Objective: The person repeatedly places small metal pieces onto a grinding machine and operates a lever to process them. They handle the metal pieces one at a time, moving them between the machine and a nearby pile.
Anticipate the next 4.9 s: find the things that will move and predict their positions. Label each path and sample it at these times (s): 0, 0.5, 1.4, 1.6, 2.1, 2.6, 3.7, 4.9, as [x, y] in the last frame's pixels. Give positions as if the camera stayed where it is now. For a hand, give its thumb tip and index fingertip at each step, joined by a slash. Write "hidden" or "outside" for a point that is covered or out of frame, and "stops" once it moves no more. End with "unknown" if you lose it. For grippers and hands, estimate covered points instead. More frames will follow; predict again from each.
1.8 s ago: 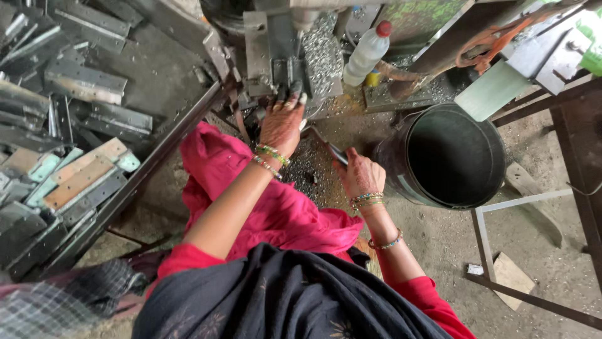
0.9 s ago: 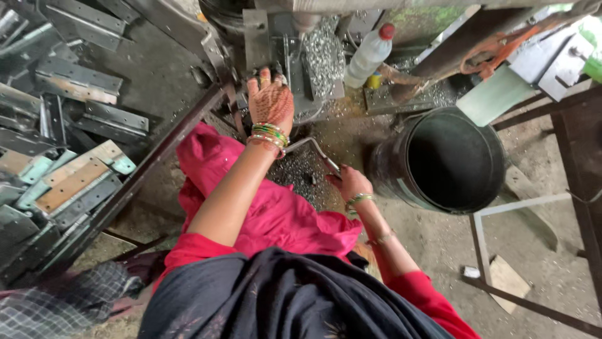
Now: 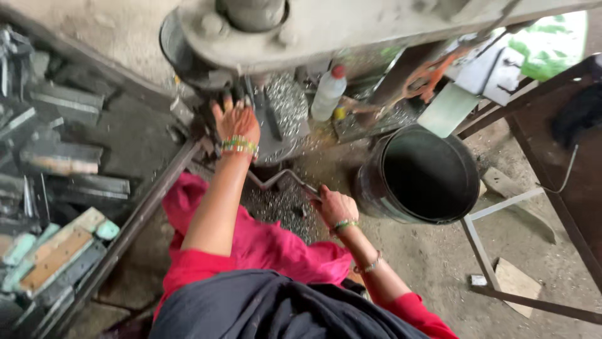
bent metal lever handle: [294, 177] [296, 173] [302, 186] [304, 179] [300, 178] [298, 182] [295, 182] [272, 158]
dark steel hinge: [246, 96] [265, 100] [262, 122] [265, 120] [260, 116] [257, 111] [249, 97] hidden
left hand: [249, 108]/[246, 101] [267, 125]/[267, 110] [274, 145]/[261, 130] [267, 142]/[261, 134] [267, 143]/[261, 141] [266, 139]/[259, 132] [255, 120]/[248, 112] [77, 89]/[76, 74]
right hand: [313, 201]/[324, 197] [312, 194]/[322, 183] [315, 209]/[328, 205] [322, 204]/[336, 198] [314, 203]/[328, 199] [310, 206]/[322, 201] [310, 207]/[323, 204] [301, 156]/[310, 158]

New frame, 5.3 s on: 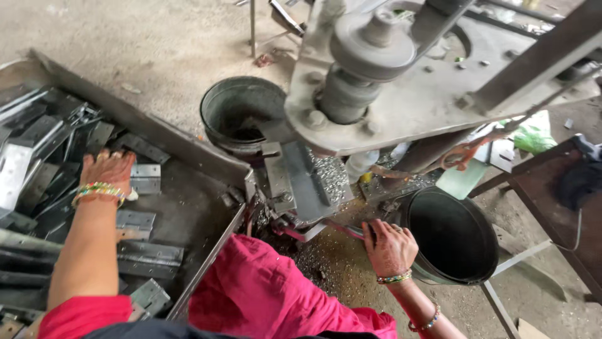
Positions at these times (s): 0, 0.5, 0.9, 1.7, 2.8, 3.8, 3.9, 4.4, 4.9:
bent metal lever handle: [336, 225] [342, 239] [349, 244] [339, 242] [340, 256] [336, 254] [336, 257] [332, 260] [348, 255]
grey steel hinge: [136, 178] [147, 187] [163, 202] [183, 221] [326, 206] [316, 200] [317, 197] [309, 184] [337, 240]
left hand: [132, 182]/[132, 162] [136, 182]/[142, 177] [175, 199]/[169, 198] [182, 209]/[180, 208] [313, 223]/[307, 212] [306, 205]/[302, 195] [306, 201]/[302, 190] [295, 187]/[290, 183] [310, 242]/[308, 230]
right hand: [364, 225]/[373, 228] [368, 239]/[376, 244] [367, 239]/[375, 243] [366, 242]/[374, 244] [353, 282]/[364, 277] [356, 285]/[368, 280] [349, 286]/[361, 282] [344, 284]/[352, 281] [362, 261]/[375, 258]

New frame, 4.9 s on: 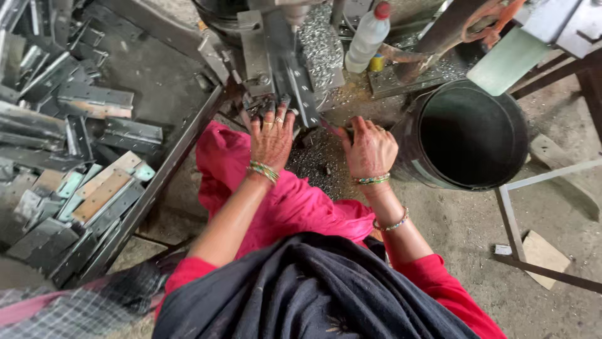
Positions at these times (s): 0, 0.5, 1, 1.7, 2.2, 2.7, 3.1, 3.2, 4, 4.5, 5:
bent metal lever handle: [325, 123] [315, 124] [325, 133] [323, 132] [320, 130] [325, 135] [325, 130] [323, 126] [307, 120] [310, 126] [313, 129]
grey steel hinge: [297, 96] [285, 63] [286, 70] [284, 73] [276, 52] [280, 44] [280, 33] [277, 30] hidden hidden hidden
steel hinge with copper-tinted leaf: [96, 102] [96, 102] [96, 102] [96, 102] [96, 102] [96, 102] [96, 102] [96, 102] [96, 102] [113, 98] [129, 94]
left hand: [289, 115]/[286, 102] [300, 77]/[293, 82] [297, 98]/[285, 89] [285, 101]/[281, 86] [289, 87]/[282, 85] [281, 69]/[275, 69] [280, 67]/[279, 58] [279, 64]/[275, 56] [90, 96]/[86, 88] [90, 109]/[80, 107] [105, 101]/[93, 81]
right hand: [339, 129]/[355, 126] [333, 145]/[347, 132] [341, 161]/[357, 157] [341, 159]/[354, 154] [339, 162]/[356, 160] [342, 166]/[355, 162] [342, 153]/[355, 149] [344, 146]/[355, 141] [339, 126]/[346, 125] [339, 130]/[348, 132] [339, 138]/[346, 135]

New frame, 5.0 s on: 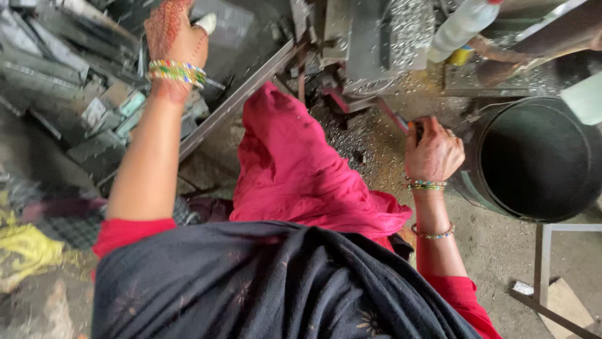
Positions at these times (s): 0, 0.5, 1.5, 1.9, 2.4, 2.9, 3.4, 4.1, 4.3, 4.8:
bent metal lever handle: [388, 110] [388, 114] [380, 124] [379, 121] [379, 127] [407, 117] [393, 108] [388, 125] [382, 117] [380, 121]
steel hinge with copper-tinted leaf: [218, 23] [358, 62] [367, 25] [369, 12] [370, 7] [382, 84] [380, 43] [380, 35] [367, 31] [364, 21]
left hand: [193, 24]/outside [356, 86]/[364, 68] [363, 61]/[357, 48] [366, 39]/[366, 24] [364, 26]/[359, 20] [360, 96]/[370, 84] [376, 73]/[367, 53] [375, 67]/[367, 55] [364, 66]/[357, 64] [360, 58]/[357, 45]
right hand: [412, 127]/[421, 126] [404, 130]/[419, 133] [388, 152]/[401, 153] [387, 151]/[400, 148] [383, 159]/[397, 158] [418, 114]/[452, 93] [405, 121]/[433, 112] [390, 153]/[403, 152] [394, 156]/[411, 156] [384, 154]/[402, 157]

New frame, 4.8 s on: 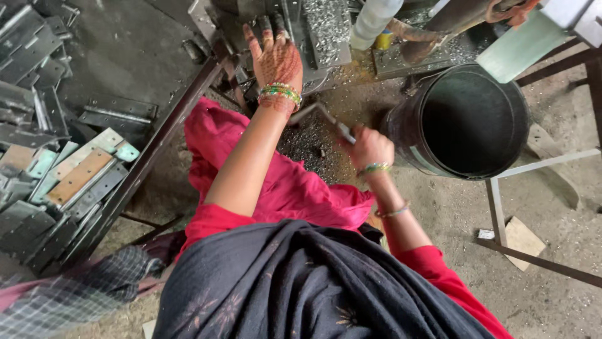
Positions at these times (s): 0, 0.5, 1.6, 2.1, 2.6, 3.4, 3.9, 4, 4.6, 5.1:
bent metal lever handle: [327, 114] [327, 122] [314, 80] stops
steel hinge with copper-tinted leaf: [284, 19] outside hidden hidden hidden hidden hidden hidden hidden hidden
grey steel hinge: [119, 114] [119, 114] [119, 114] [119, 114] [119, 114] [118, 70] [224, 116] [235, 111] [206, 63] [204, 53]
left hand: [290, 56]/[285, 44] [283, 21]/[276, 1] [241, 77]/[227, 60] [244, 59]/[228, 38] [237, 51]/[228, 39] [112, 66]/[120, 80] [225, 119]/[196, 109] [219, 120]/[181, 108] [213, 85]/[199, 73] [220, 71]/[211, 60]
right hand: [337, 146]/[355, 144] [333, 144]/[348, 141] [327, 93]/[339, 89] [253, 53]/[246, 21] [259, 47]/[248, 19] [260, 63]/[256, 20] [231, 146]/[238, 125] [244, 138]/[247, 121] [258, 61]/[251, 25] [270, 69]/[247, 32]

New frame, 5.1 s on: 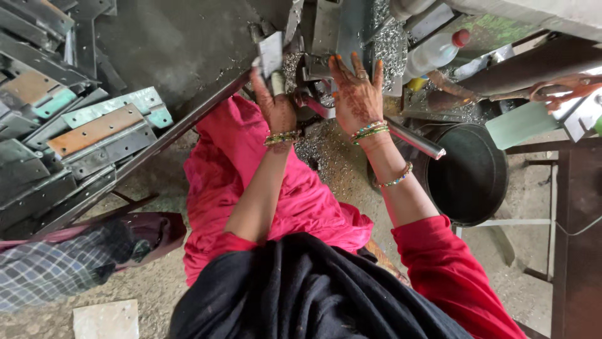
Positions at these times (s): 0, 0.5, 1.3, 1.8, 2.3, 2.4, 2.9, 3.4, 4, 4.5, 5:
grey steel hinge: [270, 55] [294, 65] [282, 59] [294, 57] [289, 53] [283, 57] [273, 52] [293, 55] [291, 49] [284, 49] [297, 43]
left hand: [281, 76]/[271, 62] [293, 89]/[271, 66] [284, 75]/[270, 64] [286, 77]/[272, 65] [284, 91]/[269, 63] [294, 91]/[279, 65] [288, 85]/[267, 61] [286, 83]/[272, 68] [289, 82]/[273, 62] [287, 75]/[276, 65] [295, 68]/[283, 55]
right hand: [337, 94]/[333, 55] [339, 101]/[330, 60] [325, 79]/[322, 42] [329, 77]/[324, 41] [331, 82]/[322, 42] [328, 81]/[324, 42] [336, 75]/[325, 36] [333, 80]/[321, 41] [323, 80]/[318, 39] [323, 79]/[320, 38] [324, 77]/[322, 36]

